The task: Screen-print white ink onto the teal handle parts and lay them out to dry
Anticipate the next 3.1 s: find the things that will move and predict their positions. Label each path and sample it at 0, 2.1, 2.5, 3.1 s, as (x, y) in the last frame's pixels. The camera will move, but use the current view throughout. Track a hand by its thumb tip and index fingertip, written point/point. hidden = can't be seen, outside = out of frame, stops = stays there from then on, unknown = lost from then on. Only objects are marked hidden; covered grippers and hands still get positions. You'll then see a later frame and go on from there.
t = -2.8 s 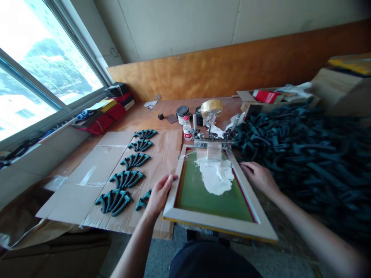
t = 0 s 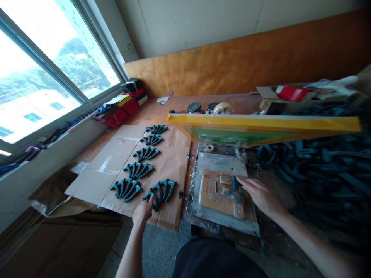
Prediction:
green mesh printing screen frame: (246, 130) (246, 130) (227, 179) (218, 188)
small ink squeegee: hidden (228, 134) (228, 134) (223, 186)
teal handle: (238, 183) (221, 185) hidden hidden
left hand: (156, 193)/(154, 203) (175, 119)/(185, 122) (180, 158)/(188, 162) (188, 184)/(188, 178)
right hand: (248, 188)/(236, 178) (225, 189)/(218, 180) unknown

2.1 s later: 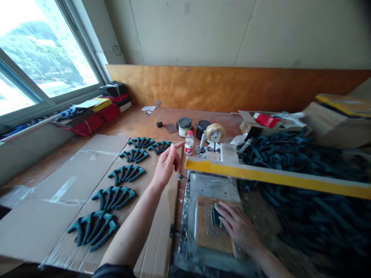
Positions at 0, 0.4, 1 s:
green mesh printing screen frame: (261, 176) (240, 227) (216, 221)
small ink squeegee: (229, 154) (229, 154) (231, 231)
left hand: (175, 146)/(184, 148) (183, 200)/(188, 198) (182, 218)/(180, 208)

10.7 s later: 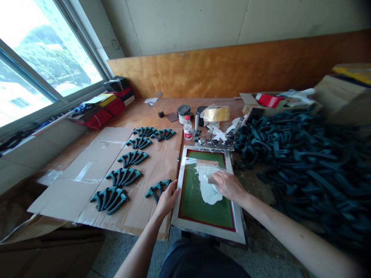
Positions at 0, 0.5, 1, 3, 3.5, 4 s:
green mesh printing screen frame: (207, 190) (207, 190) (214, 183) (231, 135) (224, 137) (207, 190)
small ink squeegee: (212, 179) (214, 199) (216, 151) stops
left hand: (178, 188)/(177, 181) (179, 188)/(178, 182) (172, 166)/(177, 168) unknown
right hand: (217, 182)/(214, 184) (221, 196)/(213, 196) (233, 150)/(233, 143) unknown

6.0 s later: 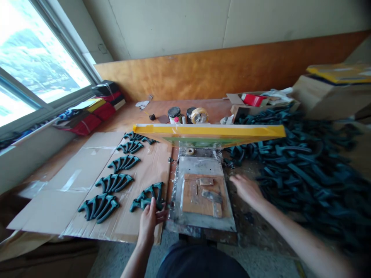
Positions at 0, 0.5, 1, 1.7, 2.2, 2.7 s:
green mesh printing screen frame: (206, 137) (206, 137) (206, 137) (206, 137) (206, 137) (203, 183)
teal handle: (159, 192) (159, 192) (158, 191) (159, 150) (158, 145) (161, 150)
teal handle: (152, 192) (152, 192) (152, 193) (155, 149) stops
teal handle: (145, 195) (145, 195) (144, 196) (149, 148) (150, 150) (151, 151)
teal handle: (140, 200) (140, 200) (138, 202) (145, 150) (146, 151) (147, 152)
teal handle: (137, 205) (132, 212) (133, 211) (139, 155) (139, 150) (142, 154)
teal handle: hidden hidden (223, 191) (200, 186) (198, 186) hidden
left hand: (155, 198)/(160, 205) (139, 207)/(144, 217) (160, 198)/(151, 195) (160, 158)/(157, 154) (160, 147)/(158, 143) (158, 164)/(167, 166)

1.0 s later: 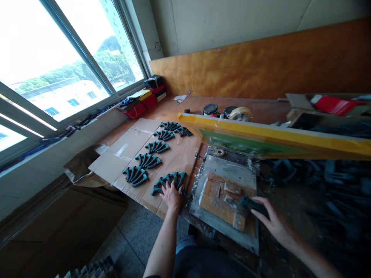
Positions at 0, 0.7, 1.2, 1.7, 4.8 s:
green mesh printing screen frame: (258, 141) (258, 141) (258, 141) (229, 187) (244, 136)
teal handle: (181, 179) (188, 143) (188, 138) (190, 143) (190, 143)
teal handle: (176, 178) (184, 142) stops
teal handle: (169, 179) (180, 140) (181, 141) stops
teal handle: (163, 182) (175, 140) (176, 141) stops
teal handle: (158, 188) (170, 144) (171, 140) (174, 143) (174, 143)
teal handle: (250, 205) (224, 190) (221, 189) hidden (176, 179)
left hand: (181, 186)/(174, 181) (188, 151)/(185, 147) (189, 141)/(188, 137) (187, 154)/(194, 159) (185, 161)/(185, 165)
right hand: (254, 209)/(251, 200) (236, 200)/(226, 192) (223, 199)/(218, 187) unknown

